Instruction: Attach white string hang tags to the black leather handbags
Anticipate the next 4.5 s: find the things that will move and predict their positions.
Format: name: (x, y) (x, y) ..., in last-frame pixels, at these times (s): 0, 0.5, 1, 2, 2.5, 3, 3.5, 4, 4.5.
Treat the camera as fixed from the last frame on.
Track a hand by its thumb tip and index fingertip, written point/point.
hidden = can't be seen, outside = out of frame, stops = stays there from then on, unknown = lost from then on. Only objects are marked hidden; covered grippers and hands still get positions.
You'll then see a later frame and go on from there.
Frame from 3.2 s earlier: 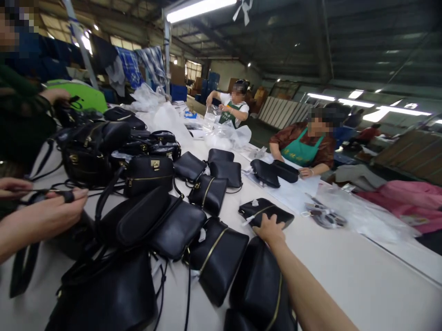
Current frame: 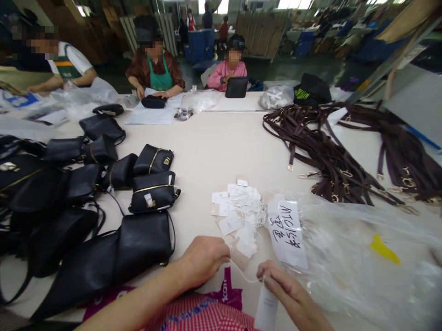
black leather handbag: (188, 283) (188, 283) (198, 266) (189, 261) (193, 255) (189, 257) (188, 254) (185, 254) (185, 253)
white string hang tag: (267, 305) (257, 322) (248, 298) (236, 285) (229, 278) (228, 279) (226, 283) (228, 279) (228, 278)
left hand: (225, 261)/(227, 269) (237, 261)/(241, 258) (219, 257)/(218, 256) (208, 250)/(214, 250) (203, 242)/(208, 244) (200, 253)/(207, 253) (207, 251)/(209, 254) (209, 254)/(211, 255) (207, 258)/(213, 258)
right hand: (268, 278)/(258, 283) (241, 267)/(233, 261) (235, 259)/(232, 271) (224, 253)/(225, 263) (216, 244)/(216, 254) (214, 246)/(214, 255) (210, 252)/(210, 259) (209, 255)/(206, 250) (209, 252)/(204, 251)

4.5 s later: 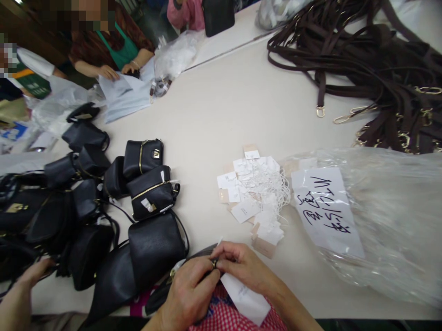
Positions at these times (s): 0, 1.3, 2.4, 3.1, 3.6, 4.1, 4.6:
black leather handbag: (185, 276) (183, 306) (170, 330) outside stops
white string hang tag: (245, 299) (247, 297) (227, 281) (221, 286) (233, 271) (233, 258) hidden
left hand: (214, 279)/(222, 275) (216, 250)/(219, 260) (218, 252)/(220, 260) (222, 264)/(223, 261) (221, 262)/(224, 262) (217, 262)/(219, 242) (216, 254)/(215, 230)
right hand: (216, 266)/(211, 264) (232, 242)/(227, 236) (219, 258)/(221, 242) (228, 258)/(223, 255) (245, 251)/(237, 252) (239, 256)/(237, 255) (223, 260)/(220, 263)

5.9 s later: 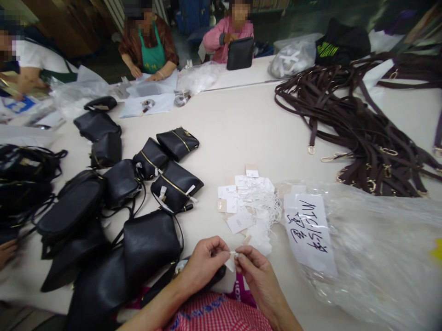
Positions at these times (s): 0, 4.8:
left hand: (228, 255)/(228, 259) (146, 248)/(155, 245)
right hand: (238, 255)/(237, 253) (172, 181)/(179, 181)

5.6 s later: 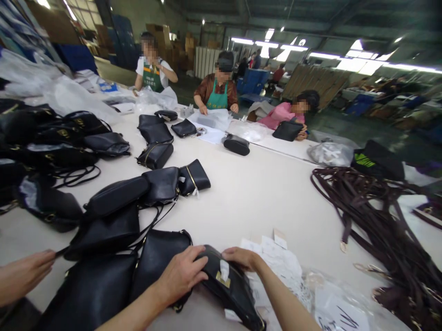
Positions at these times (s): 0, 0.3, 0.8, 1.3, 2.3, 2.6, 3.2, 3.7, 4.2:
black leather handbag: (228, 285) (225, 316) (225, 328) (229, 315) stops
left hand: (203, 274)/(207, 263) (205, 295)/(198, 303) outside (212, 308)/(201, 318) outside outside outside outside outside
right hand: (219, 256)/(221, 262) (237, 286)/(234, 280) outside outside/(283, 327) unknown

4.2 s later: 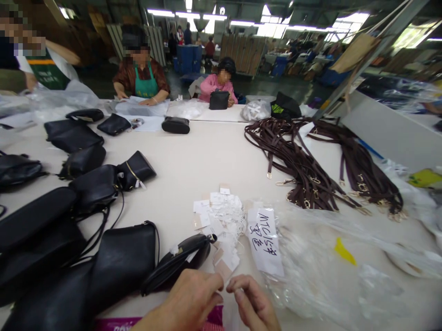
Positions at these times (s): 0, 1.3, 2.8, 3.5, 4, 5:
black leather handbag: (180, 262) (181, 263) (179, 274) (180, 276) (179, 274) (191, 268)
white string hang tag: (231, 311) (227, 244) (225, 265) (226, 265) (227, 268) (253, 259)
left hand: (215, 295)/(217, 299) (208, 233)/(216, 237) (216, 268)/(219, 277) (216, 269)/(217, 278) (219, 270)/(219, 279) (235, 256)/(231, 261)

